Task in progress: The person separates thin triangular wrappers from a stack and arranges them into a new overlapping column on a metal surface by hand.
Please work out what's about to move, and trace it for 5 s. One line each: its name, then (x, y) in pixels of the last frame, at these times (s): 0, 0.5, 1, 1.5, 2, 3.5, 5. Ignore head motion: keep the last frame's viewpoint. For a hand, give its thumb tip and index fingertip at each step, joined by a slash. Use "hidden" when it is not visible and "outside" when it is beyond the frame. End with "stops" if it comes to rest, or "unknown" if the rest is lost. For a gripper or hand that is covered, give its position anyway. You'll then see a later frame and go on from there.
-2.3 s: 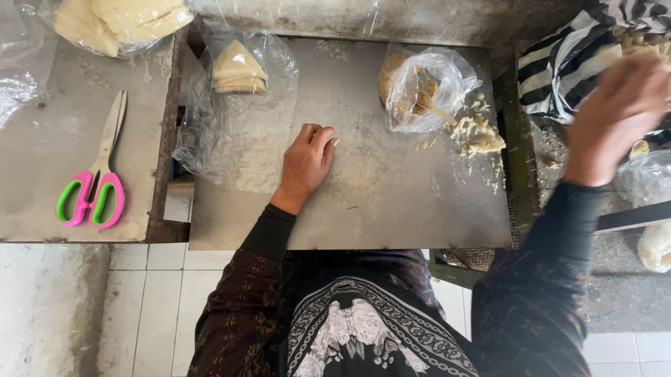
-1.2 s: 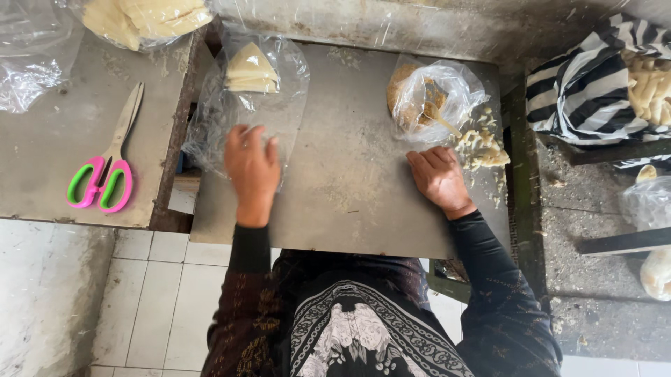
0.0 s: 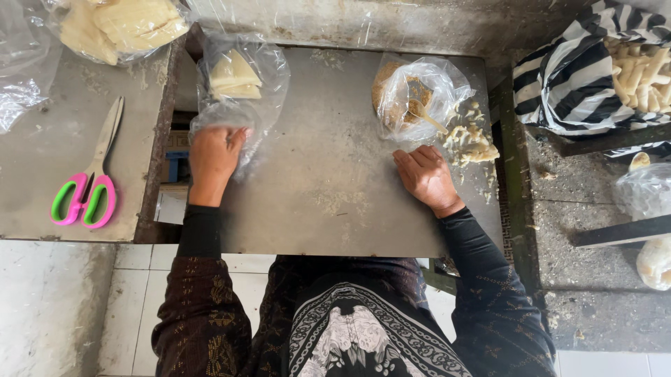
clear plastic bag of triangular wrappers: (239, 99) (239, 100) (240, 92) (244, 85) (237, 82) (243, 110) (230, 126)
stack of triangular wrappers: (235, 73) (235, 73) (235, 73) (237, 71) (236, 71) (244, 100) (243, 115)
left hand: (251, 132)/(232, 132) (237, 110)/(227, 118) (246, 98)/(228, 85) (246, 90)/(240, 77) (253, 86)/(236, 63) (254, 106)/(246, 89) (254, 123)/(250, 108)
right hand: (399, 160)/(397, 153) (399, 160)/(399, 153) (400, 159)/(400, 152) (400, 160)/(399, 152) (400, 158)/(400, 151) (400, 157)/(400, 151) (282, 105)/(283, 92)

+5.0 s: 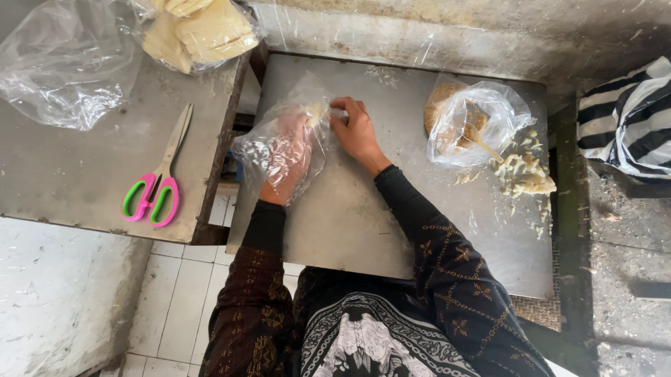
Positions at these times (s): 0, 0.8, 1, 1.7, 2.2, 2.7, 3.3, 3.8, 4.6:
clear plastic bag of triangular wrappers: (285, 136) (286, 146) (279, 150) stops
stack of triangular wrappers: (297, 126) (259, 210) (248, 232) (391, 161) (400, 150) (397, 157) (395, 163) stops
left hand: (307, 134)/(305, 120) (240, 206)/(235, 197) (220, 225)/(217, 214) (376, 141)/(377, 135) (390, 157)/(397, 145) (396, 161)/(398, 146) (400, 160)/(396, 150) stops
right hand: (334, 118)/(336, 106) (341, 114)/(344, 102) (361, 126)/(368, 104) (408, 165)/(405, 152) (397, 181)/(405, 153) (403, 171)/(412, 152) (409, 166)/(409, 159) (410, 166)/(410, 162) (418, 159)/(416, 159)

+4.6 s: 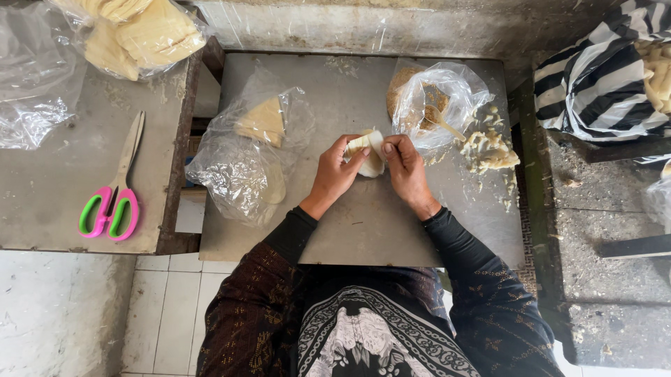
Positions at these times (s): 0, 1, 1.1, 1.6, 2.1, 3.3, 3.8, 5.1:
stack of triangular wrappers: (363, 153) (325, 124) (327, 122) (328, 123) (338, 127) (325, 123) (297, 115) (310, 113)
thin triangular wrapper: (377, 147) (373, 64) (359, 61) (352, 92) (353, 97) (352, 95) (354, 96) (330, 77)
left hand: (367, 151)/(363, 140) (315, 118)/(313, 114) (319, 117)/(316, 113) (320, 116)/(317, 112) (325, 119)/(333, 116) (318, 115)/(315, 115) (285, 105)/(284, 106) (303, 102)/(300, 103)
right hand: (384, 145)/(382, 145) (378, 71)/(378, 68) (363, 75)/(360, 71) (350, 111)/(346, 104) (352, 134)/(351, 115) (351, 124)/(351, 113) (354, 116)/(352, 111) (336, 90)/(333, 85)

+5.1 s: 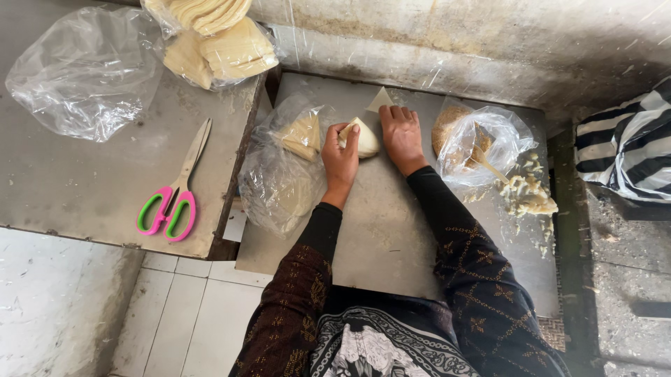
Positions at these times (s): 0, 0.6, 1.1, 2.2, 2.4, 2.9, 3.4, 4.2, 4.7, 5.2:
thin triangular wrapper: hidden hidden hidden (371, 132) (379, 124) (384, 121) (392, 112) (383, 110) stops
right hand: (386, 119)/(384, 114) (382, 126)/(380, 125) (382, 123)/(384, 108) (375, 130)/(377, 129) (385, 122)/(382, 120) (387, 122)/(385, 120) (389, 122)/(386, 116) (378, 131)/(375, 122) (391, 119)/(386, 107) (365, 134)/(366, 120)

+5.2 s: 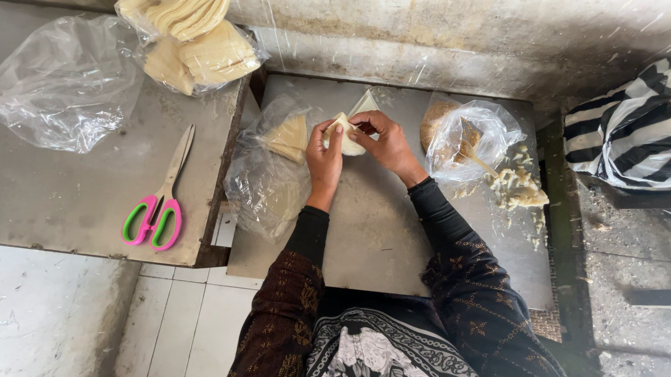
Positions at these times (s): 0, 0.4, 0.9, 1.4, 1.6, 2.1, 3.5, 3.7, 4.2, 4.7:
thin triangular wrapper: hidden (382, 110) (372, 112) (368, 112) (368, 113) (368, 112) (367, 111) (367, 111) hidden hidden
thin triangular wrapper: hidden hidden hidden hidden hidden hidden (358, 121) (390, 103) (370, 116) (370, 118)
left hand: (339, 128)/(339, 124) (334, 125)/(333, 123) (328, 125)/(327, 123) (326, 125)/(326, 122) (326, 125)/(325, 122) (327, 125)/(326, 123) (344, 127)/(337, 123) (337, 125)/(331, 121) (331, 123)/(326, 122) (330, 123)/(325, 122)
right hand: (352, 134)/(352, 120) (394, 104)/(392, 100) (373, 129)/(367, 121) (367, 136)/(360, 124) (366, 138)/(360, 126) (365, 139)/(360, 129) (364, 123)/(361, 118) (396, 104)/(394, 100) (369, 139)/(363, 128) (366, 144)/(360, 132)

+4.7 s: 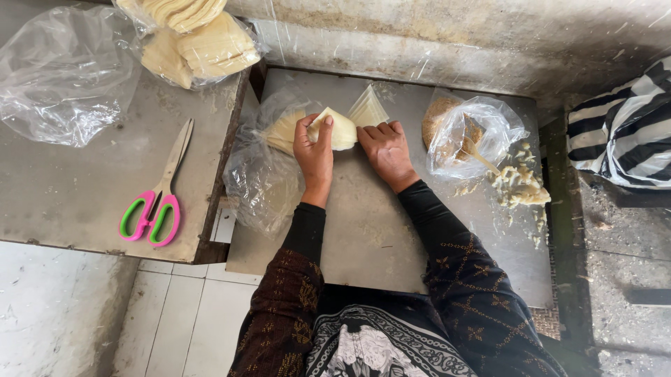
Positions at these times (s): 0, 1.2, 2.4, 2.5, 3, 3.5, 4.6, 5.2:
thin triangular wrapper: hidden hidden (405, 106) (412, 101) (369, 120) (369, 123) (372, 129) hidden
thin triangular wrapper: hidden hidden hidden hidden hidden hidden (401, 112) (372, 130)
left hand: (329, 119)/(324, 118) (342, 124)/(339, 118) (338, 123)/(331, 117) (334, 122)/(328, 116) (321, 121)/(313, 115) (320, 120)/(313, 115) (340, 122)/(333, 118) (328, 121)/(321, 118)
right hand: (366, 140)/(359, 128) (350, 137)/(352, 120) (414, 100)/(410, 99) (417, 103)/(415, 101) (368, 147)/(363, 137) (361, 153)/(356, 142) (402, 118)/(403, 112) (365, 155)/(360, 144)

